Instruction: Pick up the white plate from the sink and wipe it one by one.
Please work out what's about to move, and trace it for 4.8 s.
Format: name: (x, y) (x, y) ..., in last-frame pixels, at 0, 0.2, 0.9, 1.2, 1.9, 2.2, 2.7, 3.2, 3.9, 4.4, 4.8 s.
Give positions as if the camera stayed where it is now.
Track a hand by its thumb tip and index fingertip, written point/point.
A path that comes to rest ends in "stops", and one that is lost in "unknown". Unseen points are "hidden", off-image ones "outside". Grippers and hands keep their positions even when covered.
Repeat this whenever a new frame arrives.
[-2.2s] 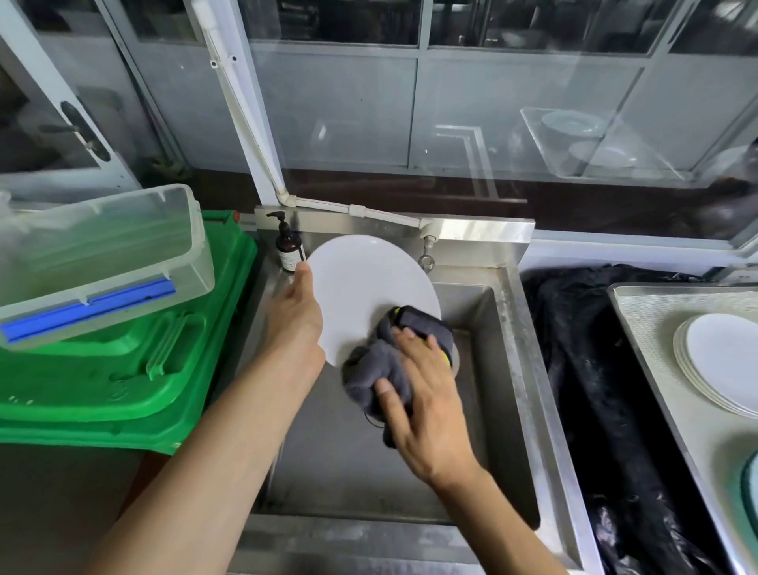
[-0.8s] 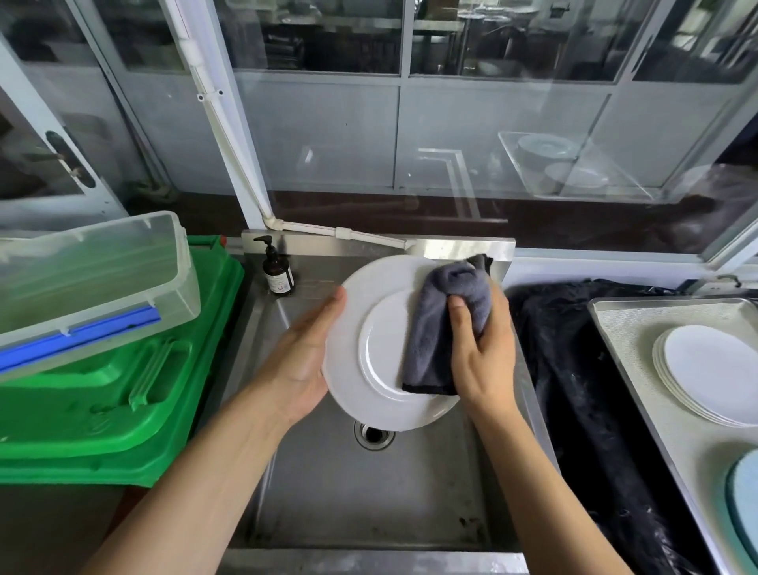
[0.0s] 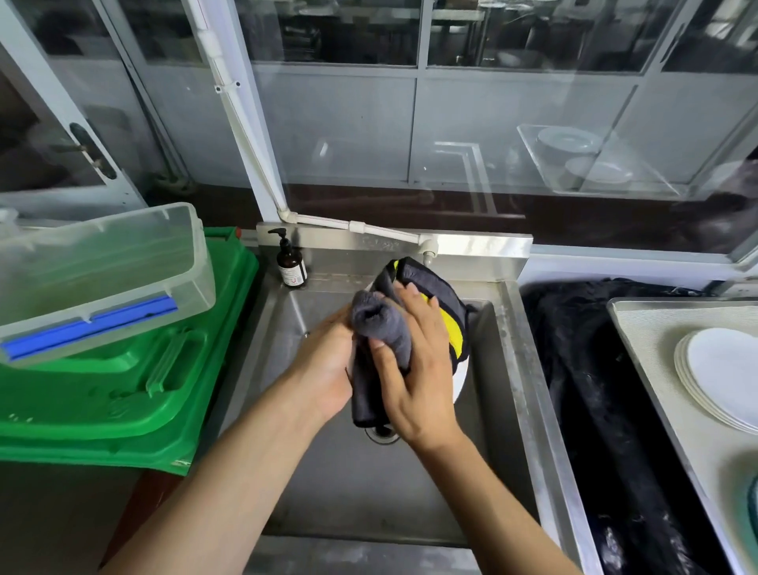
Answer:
white plate: (412, 353) (399, 325) (395, 346) (391, 337) (391, 329) (390, 333) (391, 340) (389, 315) (395, 322) (415, 403) (436, 416)
gray and yellow cloth: (405, 332) (392, 360) (425, 322) (388, 369) (407, 332) (407, 335) (408, 310) (388, 342) (448, 339) (412, 344) (546, 397)
left hand: (377, 308)/(399, 315) (355, 286)/(376, 305) (353, 297)/(371, 293) (342, 294)/(357, 300) (351, 285)/(366, 288) (345, 290)/(360, 292) (340, 292)/(352, 291) (338, 281)/(358, 289) (341, 281)/(359, 278) (389, 333)/(395, 335) (412, 359)/(419, 366)
right hand: (382, 331)/(389, 289) (360, 388)/(368, 337) (404, 308)/(415, 266) (355, 396)/(359, 340) (378, 334)/(394, 285) (399, 323)/(410, 280) (420, 287)/(421, 256) (356, 360)/(367, 311) (464, 319)/(461, 305) (429, 320)/(425, 311) (559, 405)/(571, 408)

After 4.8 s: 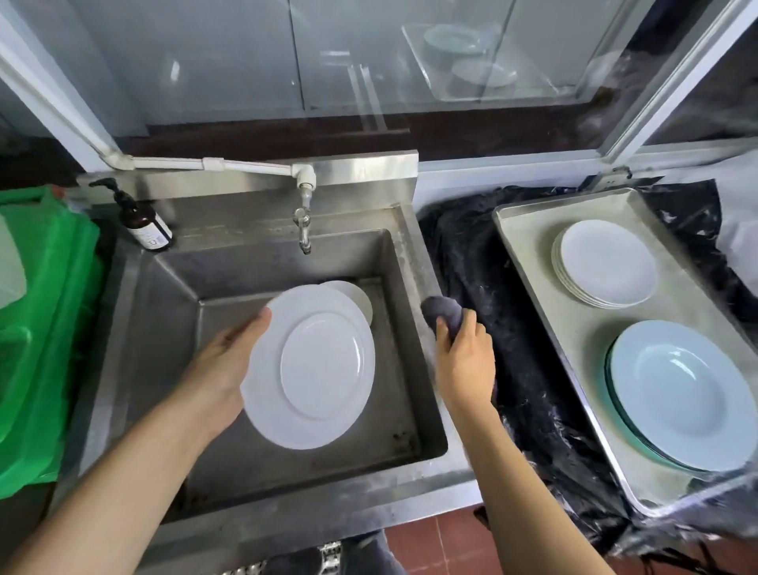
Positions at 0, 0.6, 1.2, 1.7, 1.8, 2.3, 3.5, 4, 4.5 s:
white plate: (309, 366) (339, 363) (305, 365) (333, 348) (351, 343) (485, 314) (620, 258) stops
gray and yellow cloth: (443, 315) (463, 378) (460, 386) stops
left hand: (270, 311)/(285, 316) (320, 323)/(337, 340) (338, 409)/(349, 377) (271, 335)/(272, 313) (286, 328)/(289, 309) (437, 288)/(446, 279) (598, 240)/(588, 235) (593, 248)/(604, 241) (477, 272)/(494, 267)
right hand: (443, 324)/(457, 323) (421, 357)/(429, 342) (376, 357)/(374, 371) (406, 340)/(394, 342) (423, 335)/(412, 335) (552, 307)/(549, 306) (667, 266)/(659, 274) (650, 264)/(650, 252) (509, 275)/(499, 262)

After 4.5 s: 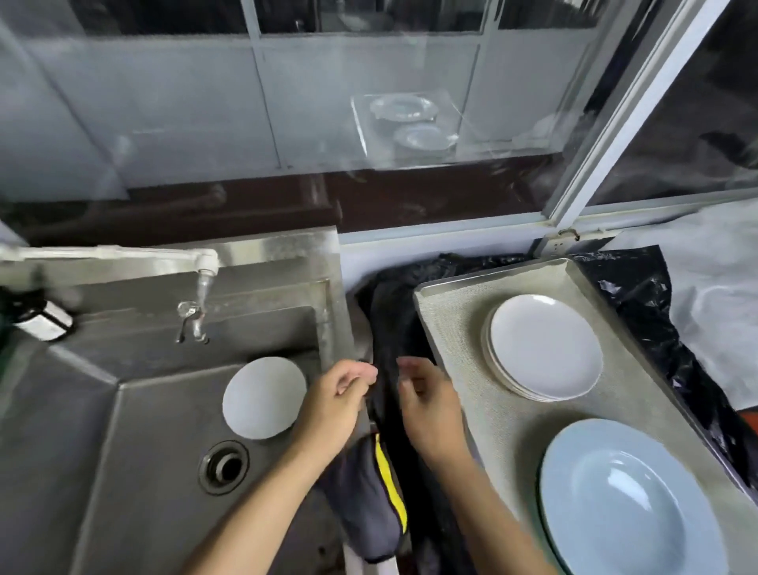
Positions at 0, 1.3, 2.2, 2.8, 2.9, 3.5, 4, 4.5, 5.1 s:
gray and yellow cloth: (367, 496) (367, 496) (367, 496) (367, 496) (367, 496) (367, 496) (367, 496) (373, 490) (369, 465)
white plate: (264, 397) (264, 397) (261, 398) (235, 413) (223, 425) (192, 490) (169, 481) (158, 497) (153, 513)
left hand: (353, 383)/(370, 378) (202, 435)/(212, 421) (234, 413)/(228, 399) (196, 441)/(191, 417) (182, 453)/(179, 428) (161, 541)/(163, 530) (103, 484)/(135, 471) (70, 480)/(94, 473) (41, 496)/(76, 486)
right hand: (398, 381)/(389, 364) (272, 418)/(275, 404) (291, 409)/(298, 392) (273, 425)/(277, 407) (266, 432)/(268, 413) (228, 459)/(231, 450) (220, 510)/(231, 483) (297, 510)/(324, 469) (334, 513)/(355, 477)

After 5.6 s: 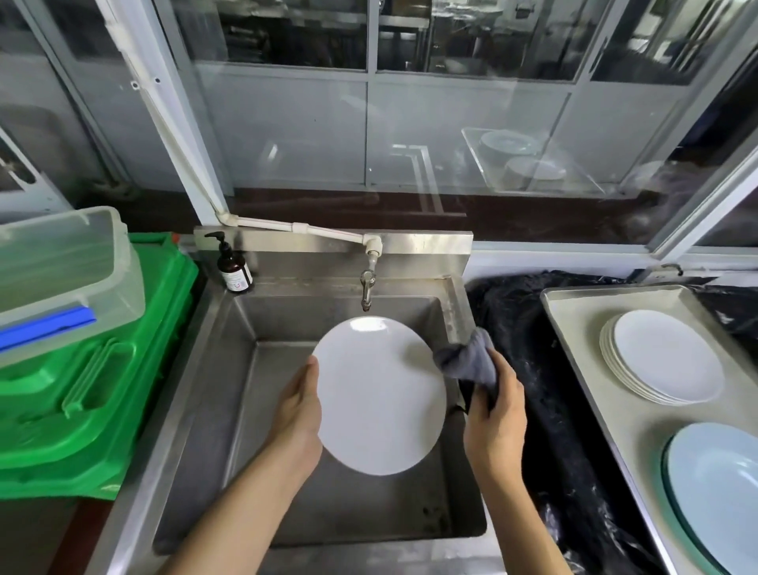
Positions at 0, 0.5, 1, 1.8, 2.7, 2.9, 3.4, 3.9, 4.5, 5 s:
gray and yellow cloth: (470, 363) (411, 342) (396, 329) (371, 330) (354, 337) (323, 375) (312, 387) (386, 344) (335, 391) (325, 383)
white plate: (378, 395) (366, 397) (358, 399) (353, 381) (334, 369) (314, 357) (297, 369) (314, 385) (323, 371) (325, 373)
left hand: (311, 356)/(321, 357) (301, 341)/(316, 352) (298, 340)/(317, 341) (293, 332)/(314, 330) (264, 326)/(286, 321) (250, 315)/(275, 330) (224, 332)/(258, 353) (251, 324)/(274, 333) (255, 318)/(276, 331) (259, 314)/(276, 340)
right hand: (481, 393)/(489, 352) (386, 370)/(406, 332) (354, 348)/(367, 313) (328, 350)/(332, 308) (310, 355)/(315, 314) (260, 410)/(260, 365) (251, 424)/(259, 377) (364, 370)/(383, 335) (277, 445)/(276, 391) (269, 432)/(264, 373)

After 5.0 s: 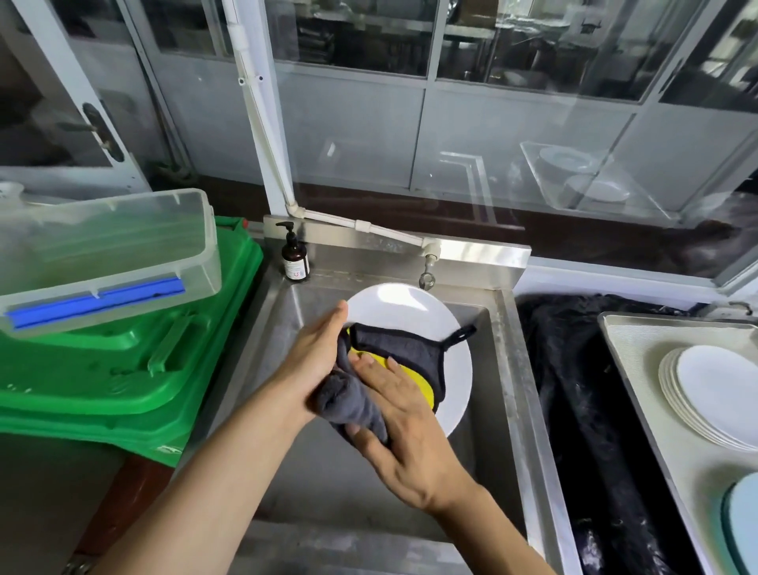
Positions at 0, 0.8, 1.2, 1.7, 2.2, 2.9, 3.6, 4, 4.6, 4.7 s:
gray and yellow cloth: (379, 376) (397, 315) (427, 337) (389, 381) (465, 355) (497, 340) (418, 313) (393, 375) (457, 327) (439, 310)
white plate: (404, 364) (403, 383) (378, 352) (381, 331) (394, 333) (413, 340) (410, 366) (403, 338) (404, 359) (406, 370)
left hand: (347, 302)/(362, 327) (337, 313)/(359, 324) (316, 286)/(323, 296) (313, 289)/(319, 307) (327, 299)/(334, 314) (356, 291)/(371, 294) (370, 308)/(389, 309) (352, 288)/(366, 299) (365, 301)/(375, 307) (370, 309)/(379, 311)
right hand: (354, 411)/(352, 356) (369, 340)/(369, 292) (424, 360)/(428, 321) (367, 402)/(365, 361) (450, 342)/(452, 354) (491, 332)/(485, 315) (399, 328)/(395, 289) (363, 420)/(358, 366) (444, 324)/(457, 286) (418, 319)/(421, 275)

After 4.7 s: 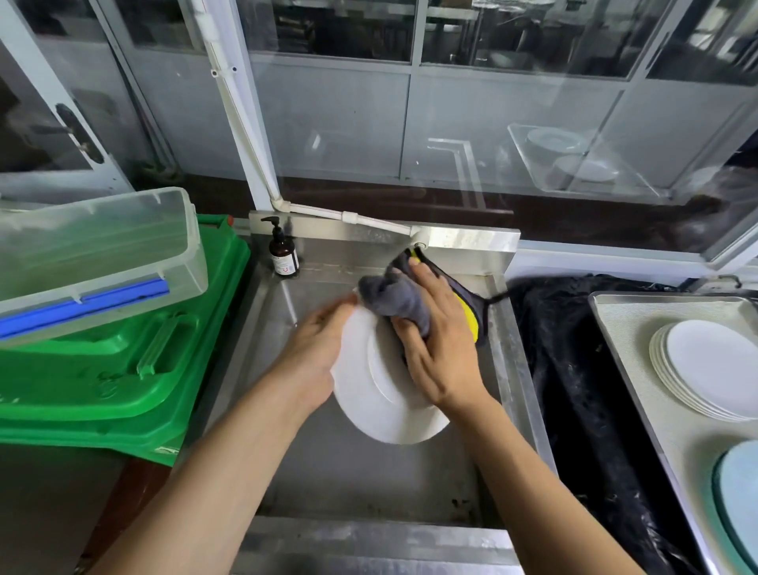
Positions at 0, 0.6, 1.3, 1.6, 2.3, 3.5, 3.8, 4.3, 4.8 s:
gray and yellow cloth: (424, 299) (406, 314) (401, 314) (390, 309) (366, 361) (548, 411) (535, 423) (547, 436) (547, 436)
white plate: (394, 360) (393, 355) (393, 354) (399, 363) (381, 313) (422, 386) (432, 389) (460, 369) (395, 387)
left hand: (356, 301)/(364, 303) (348, 305)/(358, 299) (348, 302)/(362, 303) (356, 312)/(362, 312) (319, 270)/(337, 289) (387, 333)/(395, 342) (398, 338)/(407, 341) (454, 374)/(448, 378) (416, 410)/(418, 390)
right hand: (403, 309)/(404, 264) (384, 325)/(390, 279) (390, 326)/(392, 283) (367, 331)/(361, 285) (337, 402)/(336, 346) (524, 416)/(543, 401) (512, 446)/(533, 419) (475, 340)/(467, 376) (463, 394)/(459, 407)

